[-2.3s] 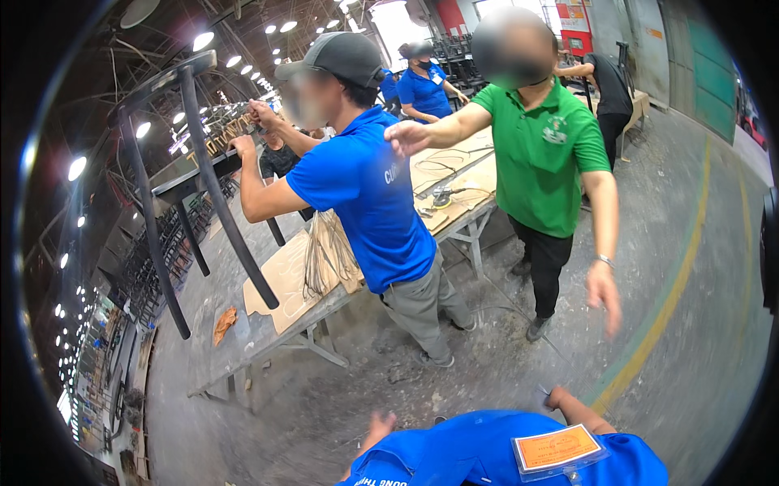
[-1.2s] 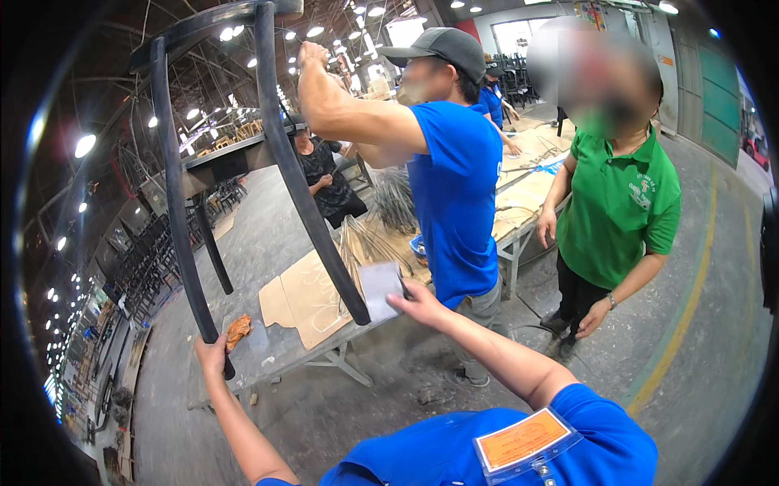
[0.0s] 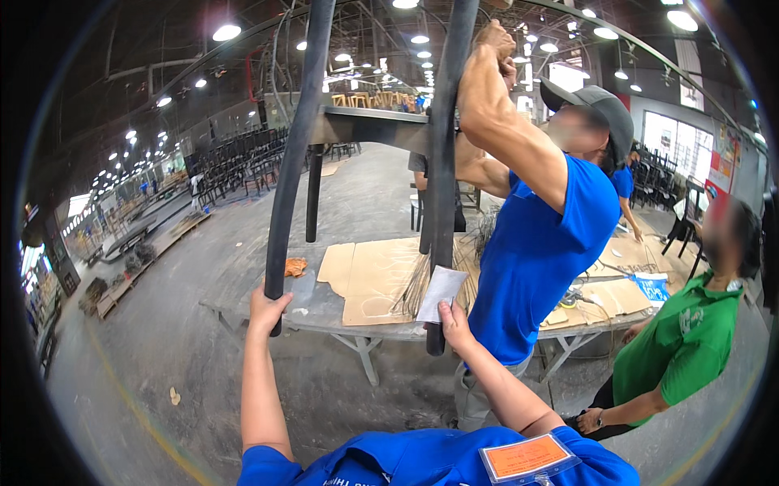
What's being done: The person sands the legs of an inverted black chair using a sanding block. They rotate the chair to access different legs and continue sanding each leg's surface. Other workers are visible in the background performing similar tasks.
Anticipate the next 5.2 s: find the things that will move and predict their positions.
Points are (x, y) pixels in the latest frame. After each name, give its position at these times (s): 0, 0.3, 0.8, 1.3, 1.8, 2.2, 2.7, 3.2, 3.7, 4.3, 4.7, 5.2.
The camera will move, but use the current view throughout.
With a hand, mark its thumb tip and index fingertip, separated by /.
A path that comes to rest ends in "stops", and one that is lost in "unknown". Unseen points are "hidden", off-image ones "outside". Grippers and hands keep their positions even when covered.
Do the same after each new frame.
black wooden chair: (375, 131) (375, 131) (376, 133) (361, 108) (366, 105) (357, 107) (348, 110) (336, 105) (340, 104) (340, 107) (336, 106) (328, 106)
gray sandpaper sheet: (441, 294) (450, 291) (457, 289) (458, 255) (473, 248) (478, 256) (457, 261) (443, 260) (474, 248) (472, 250) (469, 253) (457, 254)
left hand: (290, 294)/(280, 292) (293, 298)/(282, 296) (300, 307)/(289, 305) (306, 289)/(296, 294) (316, 292)/(307, 297) (318, 298)/(308, 301) (301, 302)/(290, 305) (281, 304)/(270, 308) (307, 321)/(292, 314) (305, 323)/(291, 317) (304, 327)/(291, 320) (296, 324)/(283, 320)
right hand: (440, 302)/(432, 306) (448, 300)/(439, 305) (455, 298)/(446, 306) (462, 268)/(456, 264) (479, 258)/(473, 255) (481, 265)/(475, 264) (462, 273)/(457, 270) (452, 269)/(461, 256) (481, 254)/(482, 247) (478, 261)/(488, 240) (476, 262)/(482, 245) (433, 160)/(443, 145)

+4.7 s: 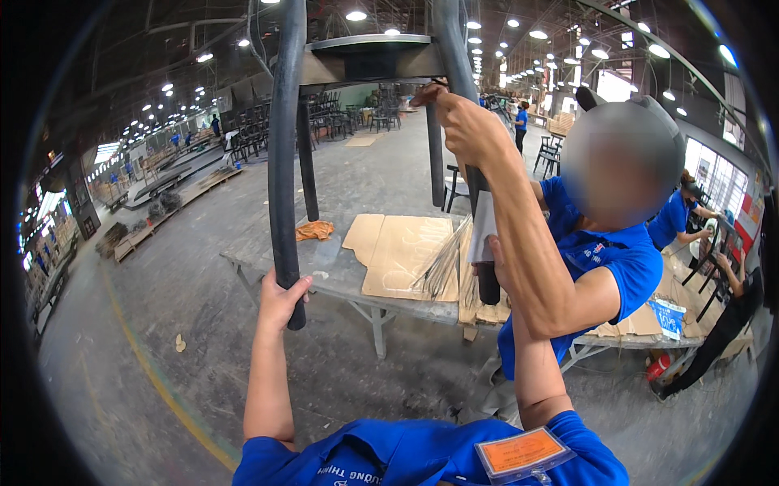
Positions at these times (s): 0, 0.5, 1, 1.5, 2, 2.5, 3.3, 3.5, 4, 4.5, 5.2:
black wooden chair: (369, 68) (374, 63) (373, 62) (365, 65) (362, 65) (358, 68) (363, 66) (366, 67) (348, 64) (320, 69) (305, 74)
gray sandpaper sheet: (484, 228) (470, 228) (467, 235) (462, 240) (459, 240) (462, 248) (485, 234) (480, 230) (459, 226) (445, 230) (430, 231)
left hand: (310, 278)/(299, 270) (303, 274)/(292, 269) (302, 278)/(290, 272) (298, 284)/(286, 278) (293, 282)/(283, 278) (298, 295)/(285, 291) (317, 299)/(304, 294) (312, 296)/(298, 290) (282, 291)/(273, 285) (278, 296)/(266, 290) (270, 296)/(259, 291)
right hand: (490, 239)/(499, 223) (458, 131)/(471, 117) (447, 107)/(459, 98) (442, 107)/(453, 102) (434, 99)/(444, 96) (473, 218)/(471, 212) (492, 244)/(481, 247) (486, 244)/(480, 241) (469, 242)/(459, 239) (448, 238)/(439, 236) (434, 238)/(425, 236)

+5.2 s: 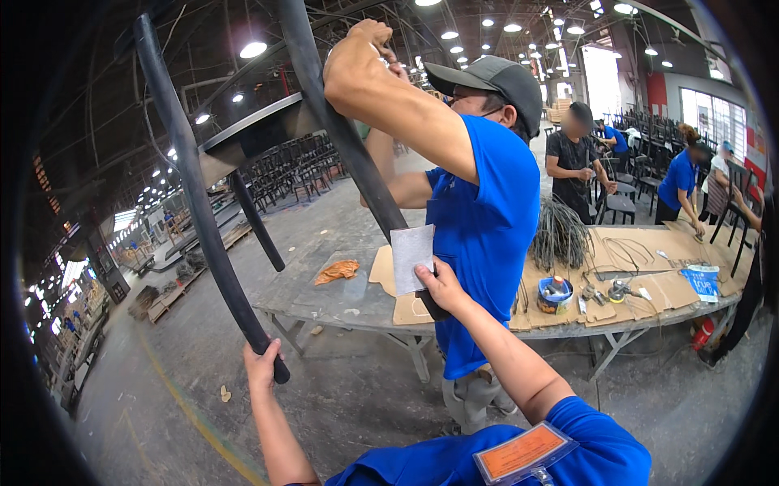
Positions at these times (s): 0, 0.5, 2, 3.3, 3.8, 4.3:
black wooden chair: (262, 139) (262, 141) (241, 140) (238, 147) (221, 157) (212, 165)
gray sandpaper sheet: (413, 258) (410, 263) (379, 270) (384, 277) (362, 273) (371, 257)
left hand: (277, 340)/(267, 337) (269, 350)/(259, 348) (250, 356)/(240, 355) (251, 362)/(240, 361) (236, 372)/(218, 372) (250, 378)/(241, 379)
right hand: (416, 264)/(410, 263) (413, 269)/(409, 271) (386, 272)/(387, 256) (393, 275)/(399, 250) (366, 281)/(364, 284) (375, 269)/(374, 271)

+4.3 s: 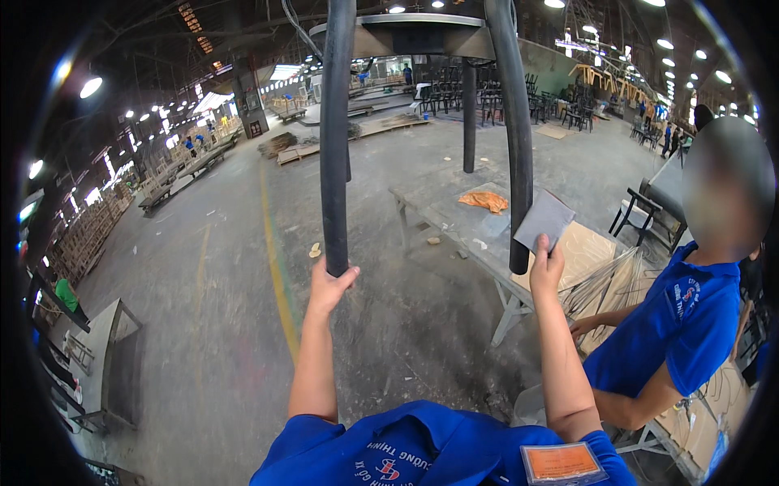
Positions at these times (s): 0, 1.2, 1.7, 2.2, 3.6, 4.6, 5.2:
black wooden chair: (414, 44) (375, 49) (379, 53) (351, 41) (360, 36) (315, 53) (342, 33)
gray sandpaper sheet: (544, 221) (516, 346) (515, 349) (541, 372) (523, 361) (529, 372) (507, 362)
left hand: (357, 269)/(346, 265) (499, 258)/(490, 253) (531, 255)/(514, 239) (239, 269)/(252, 248) (392, 303)/(394, 282) (281, 230)/(243, 224) (371, 309)/(372, 290)
right hand: (542, 235)/(539, 236) (519, 352)/(520, 358) (517, 356)/(519, 365) (542, 375)/(543, 381) (526, 368)/(530, 372) (531, 373)/(535, 378) (511, 368)/(517, 373)

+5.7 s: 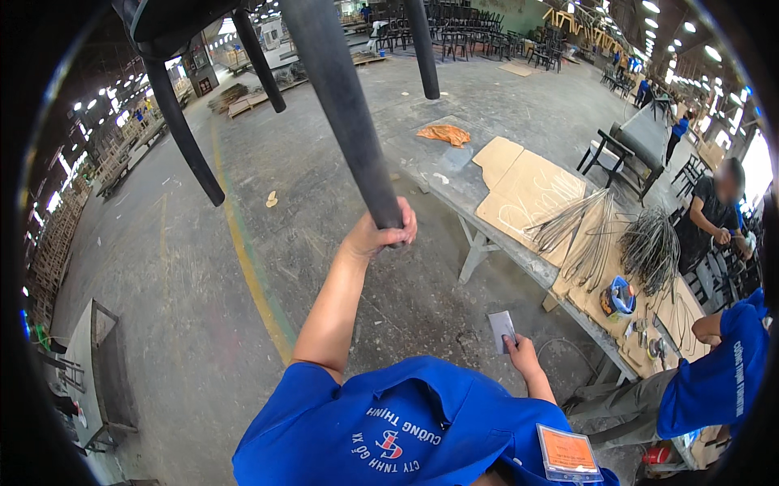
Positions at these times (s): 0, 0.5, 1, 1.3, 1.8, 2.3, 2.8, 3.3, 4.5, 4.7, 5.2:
black wooden chair: (231, 12) (238, 10) outside (230, 22) (192, 7) outside (202, 11) (177, 33) (172, 66) (179, 80) (200, 83)
gray sandpaper sheet: (502, 330) (502, 330) (491, 320) (503, 331) (474, 316) (491, 331) (487, 328) (484, 325) (491, 332) (482, 340) (504, 357)
left hand: (405, 238)/(402, 223) (433, 196)/(428, 188) (409, 207)/(394, 189) (230, 255)/(256, 244) (279, 281)/(308, 254) (325, 247)/(370, 225) (377, 214)/(385, 200) (370, 186)/(357, 180) (354, 157)/(334, 151) (335, 169)/(312, 172) (288, 184)/(282, 186)
right hand: (505, 338)/(509, 345) (506, 337)/(509, 341) (495, 327)/(498, 331) (505, 337)/(508, 340) (480, 325)/(488, 328) (494, 339)/(499, 343) (490, 336)/(496, 339) (486, 331)/(492, 335) (493, 341)/(498, 344) (487, 347)/(490, 350) (505, 365)/(506, 369)

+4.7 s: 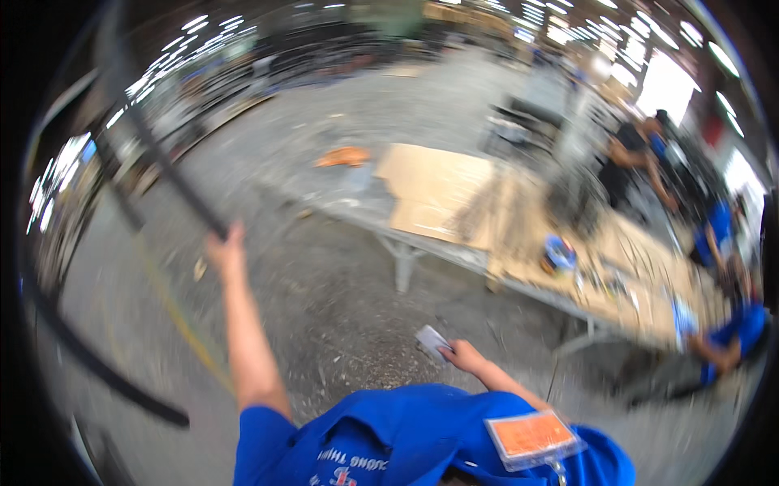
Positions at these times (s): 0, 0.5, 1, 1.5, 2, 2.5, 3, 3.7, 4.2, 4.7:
black wooden chair: (79, 170) (98, 169) hidden hidden hidden hidden hidden hidden hidden hidden
gray sandpaper sheet: (433, 344) (461, 352) (514, 396) (530, 383) (553, 319) (542, 282) (469, 286) (457, 278) (555, 250) (549, 259)
small black-handled blade tool: hidden hidden hidden hidden hidden (557, 299) (594, 311) (623, 307) (619, 329) (620, 318)
left hand: (238, 224)/(218, 232) (200, 251)/(195, 254) (224, 250)/(202, 249) (386, 267)/(372, 263) (484, 303)/(482, 304) (533, 277)/(535, 275) (473, 280)/(468, 278) (458, 276)/(459, 268) (552, 254)/(552, 256) (546, 260)/(545, 262)
right hand: (440, 349)/(445, 351) (466, 360)/(468, 362) (514, 403)/(514, 406) (530, 389)/(528, 392) (555, 325)/(552, 330) (554, 294)/(552, 298) (592, 311)/(591, 310) (623, 309)/(620, 311) (617, 331)/(615, 330) (616, 317)/(617, 317)

